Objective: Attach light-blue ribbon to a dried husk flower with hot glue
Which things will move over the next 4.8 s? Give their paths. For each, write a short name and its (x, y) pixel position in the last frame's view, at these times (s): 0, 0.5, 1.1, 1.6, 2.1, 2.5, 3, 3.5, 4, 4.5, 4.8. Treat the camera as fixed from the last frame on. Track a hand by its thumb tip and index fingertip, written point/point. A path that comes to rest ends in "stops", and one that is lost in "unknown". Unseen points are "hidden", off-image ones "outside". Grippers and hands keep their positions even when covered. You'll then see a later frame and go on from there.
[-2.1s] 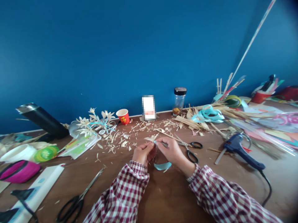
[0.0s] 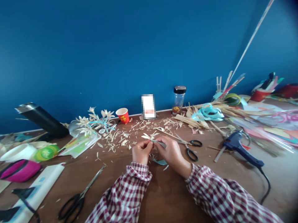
left hand: (154, 142)/(152, 142) (154, 141)/(152, 144) (153, 142)/(152, 141) (151, 144)/(151, 143) (152, 144)/(149, 142) (153, 144)/(146, 138) (154, 146)/(147, 137) (157, 148)/(150, 138) (155, 144)/(154, 145) (155, 146)/(154, 147) (153, 148)/(152, 148)

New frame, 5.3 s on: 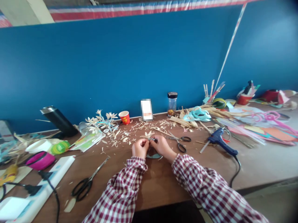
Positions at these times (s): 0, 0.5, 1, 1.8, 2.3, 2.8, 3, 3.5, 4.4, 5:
dried husk flower: (148, 135) (148, 136) (147, 136) (142, 135) (147, 135) stops
light-blue ribbon strip: (155, 156) (155, 157) (156, 156) (157, 153) (154, 155) (157, 160) (157, 160) (157, 160) (160, 139) (164, 138)
right hand: (151, 140)/(150, 142) (151, 141)/(149, 141) (151, 140)/(150, 143) (154, 133)/(154, 131) (151, 139)/(150, 138) (152, 139)/(150, 140) (152, 138)/(150, 140) (152, 138)/(151, 140) (169, 139)/(167, 133) (185, 148)/(181, 143)

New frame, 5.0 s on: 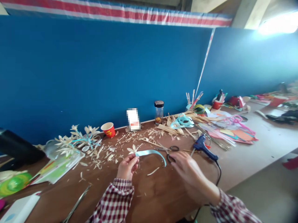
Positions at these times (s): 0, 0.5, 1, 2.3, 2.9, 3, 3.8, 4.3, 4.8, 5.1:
light-blue ribbon strip: (154, 152) (154, 152) (153, 152) (150, 152) (151, 152) (151, 151) (151, 151) (150, 152) (145, 152) (146, 151)
dark blue hot glue gun: (202, 146) (200, 144) (202, 139) (170, 149) (170, 149) (170, 149) (170, 149) (170, 149) (165, 152) (167, 153)
coil of metal wire: (207, 141) (207, 141) hidden (204, 151) (196, 157) stops
right hand: (174, 162)/(170, 156) (207, 151)/(206, 147) (209, 150)/(211, 143) (207, 160)/(205, 161) (201, 142)/(200, 142) (200, 141)/(199, 142) (211, 142)/(210, 140) (164, 153)/(163, 154) (168, 143)/(167, 145) (167, 162)/(170, 161)

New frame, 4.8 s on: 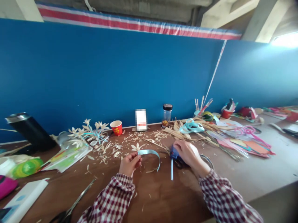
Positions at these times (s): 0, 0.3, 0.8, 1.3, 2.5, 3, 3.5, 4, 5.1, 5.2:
light-blue ribbon strip: (152, 152) (153, 151) (153, 151) (153, 152) (154, 151) (154, 152) (153, 152) (152, 154) (147, 157) (149, 155)
dark blue hot glue gun: (174, 152) (176, 153) (185, 151) (186, 152) (187, 153) (188, 153) (189, 145) (179, 140) (160, 149) (160, 147)
right hand: (176, 145)/(175, 147) (174, 165)/(178, 164) (184, 164)/(184, 161) (193, 155)/(193, 155) (195, 158)/(197, 157) (196, 161)/(195, 155) (192, 153)/(189, 147) (182, 142)/(177, 145) (158, 159)/(159, 159) (158, 158)/(160, 153)

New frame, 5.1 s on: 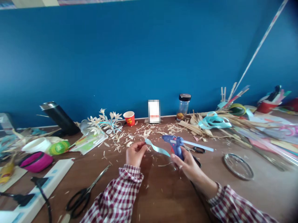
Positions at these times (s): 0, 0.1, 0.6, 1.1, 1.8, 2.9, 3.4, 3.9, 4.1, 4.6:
dried husk flower: (146, 136) (146, 135) (148, 137) (141, 140) (141, 145) stops
light-blue ribbon strip: (159, 150) (162, 148) (163, 154) (162, 156) (163, 158) stops
dark blue hot glue gun: (176, 144) (176, 142) (178, 139) (184, 135) (182, 138) (179, 137) (188, 134) (186, 135) stops
left hand: (148, 145)/(146, 143) (148, 145)/(147, 144) (153, 147)/(151, 147) (142, 148)/(141, 147) (183, 162)/(177, 156) (197, 160)/(196, 157) (126, 133)/(124, 135) (131, 143)/(132, 143) (139, 149)/(139, 148) (131, 148)/(133, 149)
right hand: (172, 154)/(173, 154) (172, 153)/(174, 147) (174, 148)/(176, 147) (182, 144)/(181, 146) (179, 148)/(180, 146) (181, 148)/(179, 146) (187, 142)/(186, 138) (185, 143)/(185, 139) stops

